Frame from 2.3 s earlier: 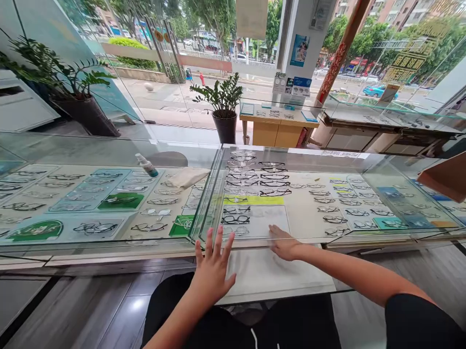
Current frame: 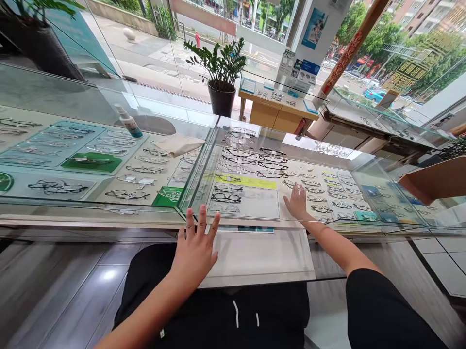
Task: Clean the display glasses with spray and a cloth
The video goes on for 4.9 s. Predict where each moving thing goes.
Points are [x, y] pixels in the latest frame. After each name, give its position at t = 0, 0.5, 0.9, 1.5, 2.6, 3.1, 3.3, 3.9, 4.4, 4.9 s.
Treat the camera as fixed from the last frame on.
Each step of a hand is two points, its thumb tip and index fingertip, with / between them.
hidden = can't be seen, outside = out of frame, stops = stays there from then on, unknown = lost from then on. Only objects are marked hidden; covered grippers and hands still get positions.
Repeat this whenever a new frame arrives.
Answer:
bunch of dark-framed glasses: [273, 156] [273, 156] [273, 156] [273, 156] [270, 155] [281, 165] [281, 230] [281, 220] [292, 196] [292, 195]
right hand: [285, 196]/[292, 185] [287, 188]/[291, 180] [288, 188]/[289, 182] [280, 200]/[280, 201] [268, 155]/[268, 150] [282, 168]/[282, 170] [288, 229]/[287, 231] [286, 223]/[282, 223] [292, 200]/[290, 196] unknown

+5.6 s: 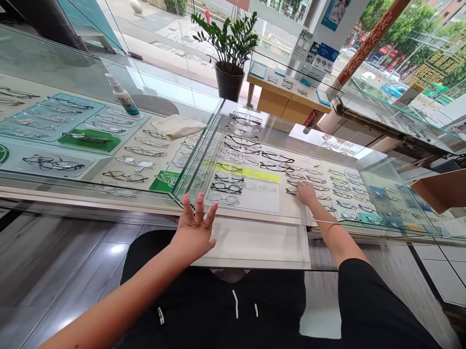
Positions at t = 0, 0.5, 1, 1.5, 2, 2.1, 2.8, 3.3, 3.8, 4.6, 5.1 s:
bunch of black-rimmed glasses: [277, 163] [277, 163] [277, 163] [277, 163] [274, 158] [275, 158] [280, 249] [286, 226] [297, 206] stops
right hand: [297, 191]/[296, 185] [299, 192]/[297, 189] [297, 196]/[295, 187] [280, 186]/[281, 189] [279, 164]/[278, 165] [279, 164]/[279, 166] [295, 253]/[296, 249] [293, 230]/[293, 230] [297, 209]/[298, 205] [303, 209]/[301, 209] [303, 207]/[298, 203]

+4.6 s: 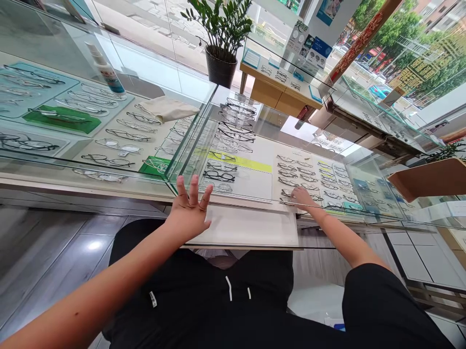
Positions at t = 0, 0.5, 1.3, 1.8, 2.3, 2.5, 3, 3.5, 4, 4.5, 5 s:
bunch of light wire-framed glasses: [234, 143] [234, 143] [234, 143] [233, 142] [239, 190] [247, 229] [254, 194] [255, 189] stops
right hand: [293, 199]/[291, 198] [293, 197]/[288, 193] [250, 167]/[254, 173] [235, 146]/[239, 146] [251, 187]/[251, 189] [262, 227]/[263, 230] [258, 198]/[256, 199] [258, 192]/[256, 193] [259, 194]/[257, 193] [231, 203]/[245, 208] [236, 125]/[240, 127]

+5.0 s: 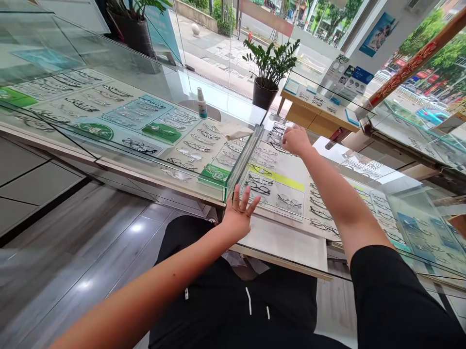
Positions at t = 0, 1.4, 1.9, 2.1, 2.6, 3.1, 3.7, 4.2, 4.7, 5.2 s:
bunch of black and metal glasses: [280, 144] [284, 207] [282, 228] [286, 202] [288, 180] [289, 188] stops
right hand: [280, 144]/[283, 146] [288, 203]/[290, 205] [287, 229]/[287, 233] [289, 205]/[286, 206] [292, 185]/[287, 183] [291, 191]/[290, 191] [293, 188]/[289, 189] [291, 192]/[291, 193] [292, 192]/[291, 192] [262, 234]/[270, 235]

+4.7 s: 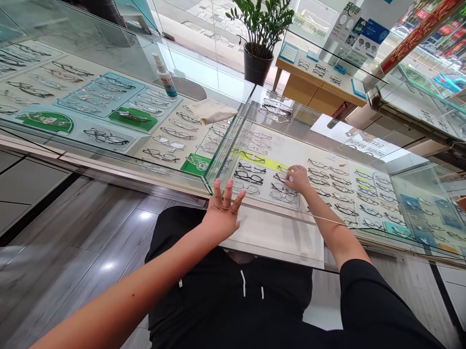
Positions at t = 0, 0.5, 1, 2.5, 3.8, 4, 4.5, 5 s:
bunch of round-rimmed glasses: [277, 110] [277, 110] [275, 108] [273, 242] [290, 154] [296, 152] [286, 155] [283, 157]
right hand: [288, 180]/[287, 180] [254, 229]/[263, 230] [271, 109]/[281, 112] [287, 246]/[287, 245] [292, 160]/[292, 161] [300, 157]/[299, 159] [290, 157]/[288, 159] [288, 158]/[285, 159]

